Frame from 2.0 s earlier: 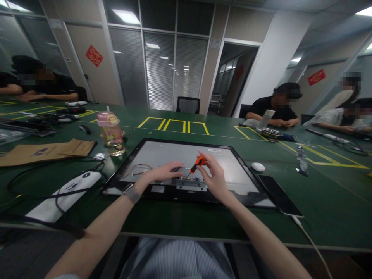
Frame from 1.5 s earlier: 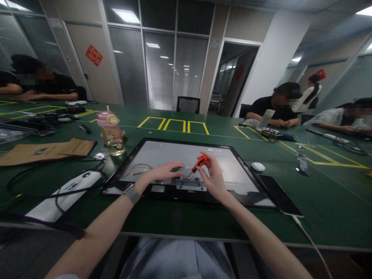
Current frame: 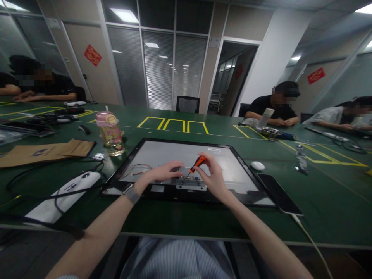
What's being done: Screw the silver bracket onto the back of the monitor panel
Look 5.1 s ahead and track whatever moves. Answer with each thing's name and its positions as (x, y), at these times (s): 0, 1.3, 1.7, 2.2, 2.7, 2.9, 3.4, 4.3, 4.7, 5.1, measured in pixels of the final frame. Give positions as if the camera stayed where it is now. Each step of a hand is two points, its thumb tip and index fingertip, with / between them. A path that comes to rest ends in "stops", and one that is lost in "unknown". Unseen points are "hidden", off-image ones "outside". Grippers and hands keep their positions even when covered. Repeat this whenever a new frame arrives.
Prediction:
orange and black screwdriver: (196, 165) (193, 166) (194, 166) (194, 166) (189, 167) (200, 157) (212, 164) stops
right hand: (195, 167)/(198, 155) (194, 172)/(195, 155) (196, 170)/(197, 153) (196, 169)/(199, 153) (196, 168)/(195, 160) (208, 157)/(209, 151) (212, 157)/(215, 150) (210, 158)/(213, 151) stops

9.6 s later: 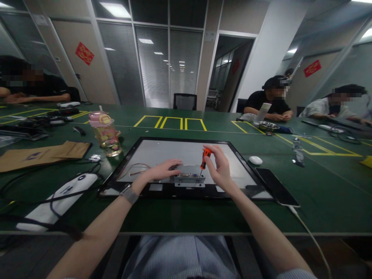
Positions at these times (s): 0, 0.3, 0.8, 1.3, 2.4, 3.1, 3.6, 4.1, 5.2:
right hand: (207, 157)/(204, 147) (203, 159)/(202, 151) (206, 157)/(204, 148) (205, 158)/(204, 146) (207, 157)/(203, 149) (207, 158)/(204, 147) (207, 157)/(206, 146) (206, 157)/(206, 145) (198, 162)/(200, 148)

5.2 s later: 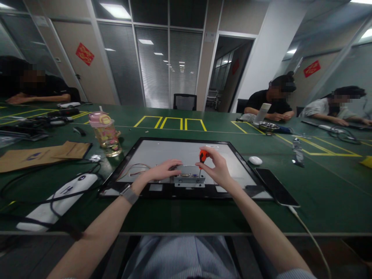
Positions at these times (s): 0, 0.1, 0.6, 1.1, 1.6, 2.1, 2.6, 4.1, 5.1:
right hand: (198, 163)/(200, 149) (198, 162)/(200, 148) (201, 160)/(203, 146) (201, 161)/(202, 148) (204, 161)/(202, 147) (204, 160)/(203, 146) (205, 158)/(203, 146) (211, 154)/(205, 144) (207, 155)/(205, 147)

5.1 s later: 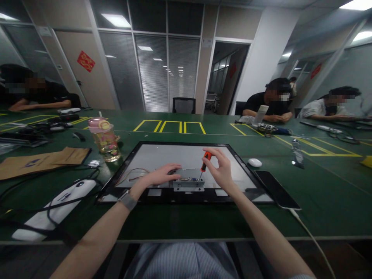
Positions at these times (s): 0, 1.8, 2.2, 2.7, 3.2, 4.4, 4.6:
right hand: (206, 159)/(203, 150) (208, 157)/(205, 146) (209, 157)/(205, 150) (209, 157)/(205, 150) (209, 155)/(204, 148) (208, 155)/(209, 152) (212, 152)/(208, 149)

